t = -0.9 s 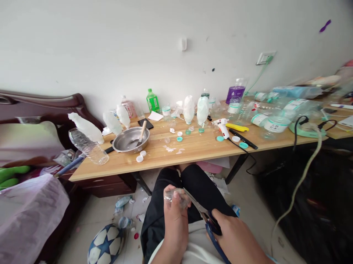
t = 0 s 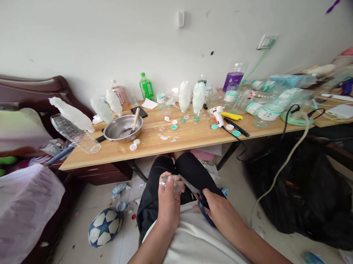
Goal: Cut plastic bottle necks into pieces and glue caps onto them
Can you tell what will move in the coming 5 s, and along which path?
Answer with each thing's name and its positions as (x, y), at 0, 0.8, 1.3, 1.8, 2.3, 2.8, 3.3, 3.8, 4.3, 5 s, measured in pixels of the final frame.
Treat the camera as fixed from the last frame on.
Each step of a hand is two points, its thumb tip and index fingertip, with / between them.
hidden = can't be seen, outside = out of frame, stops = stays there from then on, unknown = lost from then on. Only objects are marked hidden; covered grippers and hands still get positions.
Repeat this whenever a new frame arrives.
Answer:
blue-handled scissors: (200, 198) (192, 207) (192, 200) (193, 199) (189, 209) (191, 208) (194, 199) (190, 203) (195, 197) (195, 199)
clear cut plastic bottle piece: (172, 183) (168, 183) (168, 182) (165, 183) (159, 188) (161, 186) (164, 184) (163, 183) (167, 180) (161, 181)
left hand: (170, 176)/(169, 174) (163, 176)/(167, 177) (162, 174)/(167, 177) (159, 176)/(163, 178) (155, 186)/(159, 183) (155, 180)/(159, 180) (155, 177)/(160, 179) (155, 175)/(162, 179) (171, 181)/(164, 172) (168, 179)/(158, 174)
right hand: (202, 204)/(203, 204) (190, 210)/(194, 208) (191, 204)/(198, 208) (194, 208)/(198, 207) (188, 215)/(192, 215) (193, 209)/(195, 211) (195, 208)/(195, 206) (190, 215)/(194, 208) (194, 209)/(200, 204) (192, 208)/(204, 209)

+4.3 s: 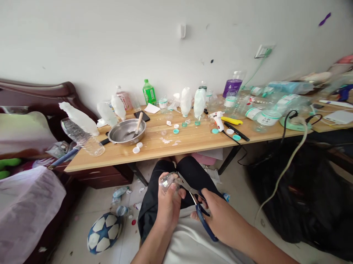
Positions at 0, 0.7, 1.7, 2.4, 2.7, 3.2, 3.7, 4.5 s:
blue-handled scissors: (197, 199) (197, 202) (205, 202) (203, 201) (205, 198) (202, 204) stops
clear cut plastic bottle piece: (170, 182) (165, 183) (166, 182) (166, 183) (167, 182) (172, 189) (173, 188) (175, 191)
left hand: (174, 183)/(167, 174) (171, 181)/(162, 176) (177, 181)/(165, 176) (174, 180)/(163, 176) (174, 182)/(163, 173) (184, 190)/(169, 181) (184, 188)/(172, 182) (185, 191)/(173, 183)
right hand: (196, 212)/(202, 207) (194, 210)/(206, 212) (210, 208)/(215, 211) (208, 206)/(210, 208) (209, 206)/(210, 205) (207, 213)/(208, 210) (211, 211)/(211, 211) (212, 211)/(212, 210)

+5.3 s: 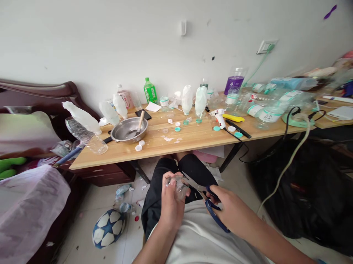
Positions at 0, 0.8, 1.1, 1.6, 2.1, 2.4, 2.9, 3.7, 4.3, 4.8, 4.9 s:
blue-handled scissors: (206, 195) (211, 198) (222, 187) (213, 207) (218, 202) (220, 203) (220, 205) (214, 194) (217, 192) (213, 200) (212, 201)
clear cut plastic bottle piece: (178, 186) (183, 191) (179, 185) (185, 190) (185, 196) (187, 200) (185, 197) (180, 195) (176, 190) stops
left hand: (174, 179)/(173, 178) (178, 182)/(176, 182) (171, 180)/(171, 173) (184, 193)/(181, 182) (184, 190)/(182, 183) (184, 191)/(187, 184) (182, 187)/(184, 180) (187, 207)/(178, 179) (190, 198)/(174, 181) (191, 195)/(176, 181) (191, 192)/(176, 181)
right hand: (211, 203)/(210, 201) (217, 200)/(220, 204) (217, 195)/(220, 192) (213, 213)/(217, 210) (220, 208)/(221, 204) (227, 210)/(230, 207) (223, 211)/(229, 213) (219, 200)/(219, 197) (214, 197)/(219, 198) (218, 209)/(220, 208) (220, 209)/(222, 210)

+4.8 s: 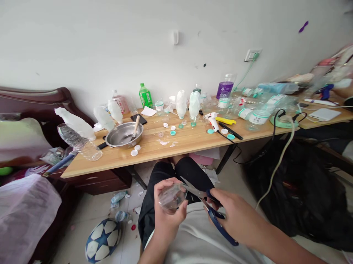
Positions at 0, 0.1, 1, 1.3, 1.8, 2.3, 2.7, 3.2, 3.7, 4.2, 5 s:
blue-handled scissors: (208, 203) (208, 204) (205, 205) (207, 205) (208, 206) (209, 207) (212, 211) (210, 213) (210, 209) (215, 211) (211, 210)
clear cut plastic bottle piece: (172, 197) (172, 196) (175, 192) (174, 193) (176, 196) (176, 198) (180, 204) (178, 204) (183, 202) (178, 196) (183, 199)
left hand: (187, 198)/(172, 186) (186, 196)/(172, 186) (183, 193)/(170, 181) (181, 195)/(172, 184) (186, 200)/(173, 187) (186, 200)/(173, 189) (189, 206)/(176, 196) (187, 206)/(174, 198) (186, 205)/(178, 192) (176, 192)/(175, 184) (193, 204)/(181, 189)
right hand: (214, 211)/(216, 210) (216, 212)/(218, 212) (205, 209)/(208, 210) (212, 214)/(214, 214) (213, 217)/(215, 215) (216, 219)/(215, 216) (218, 223)/(216, 220) (216, 224)/(217, 223) (209, 218)/(213, 218) (211, 219)/(219, 220) (215, 219)/(219, 221)

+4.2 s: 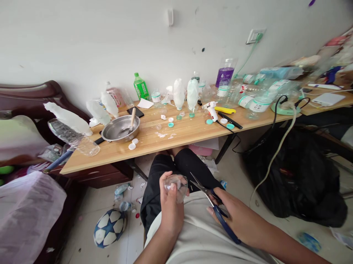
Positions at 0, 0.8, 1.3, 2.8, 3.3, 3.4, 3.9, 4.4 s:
blue-handled scissors: (212, 199) (209, 199) (214, 193) (212, 149) (190, 125) stops
clear cut plastic bottle piece: (176, 187) (181, 190) (183, 190) (166, 176) (160, 173) (161, 175) (155, 175) (147, 169)
left hand: (173, 184)/(173, 176) (191, 194)/(179, 180) (191, 195)/(184, 179) (161, 172)/(163, 159) (155, 170)/(163, 163) (155, 171)/(163, 164) (157, 175)/(156, 164) (151, 173)/(144, 162)
right hand: (209, 207)/(217, 208) (213, 207)/(217, 208) (213, 198)/(217, 201) (213, 155)/(218, 157) (192, 129)/(193, 126) (192, 128)/(193, 125) (161, 124)/(160, 119) (155, 131)/(156, 128)

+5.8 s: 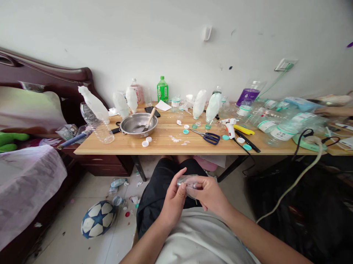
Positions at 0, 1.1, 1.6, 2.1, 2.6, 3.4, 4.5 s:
clear cut plastic bottle piece: (185, 182) (201, 201) (198, 192) (189, 185) (188, 191) (182, 173) (179, 168)
small clear plastic bottle piece: (192, 183) (208, 202) (211, 191) (212, 182) (205, 193) (187, 173) (184, 170)
left hand: (185, 182)/(186, 169) (186, 183)/(197, 182) (192, 194)/(191, 169) (182, 181)/(181, 162) (183, 188)/(177, 170) (176, 177)/(176, 163) (182, 170)/(178, 169)
right hand: (184, 188)/(181, 186) (206, 193)/(201, 190) (209, 188)/(207, 176) (206, 180)/(205, 167) (201, 184)/(203, 173) (187, 172)/(182, 167) (184, 160)/(185, 159)

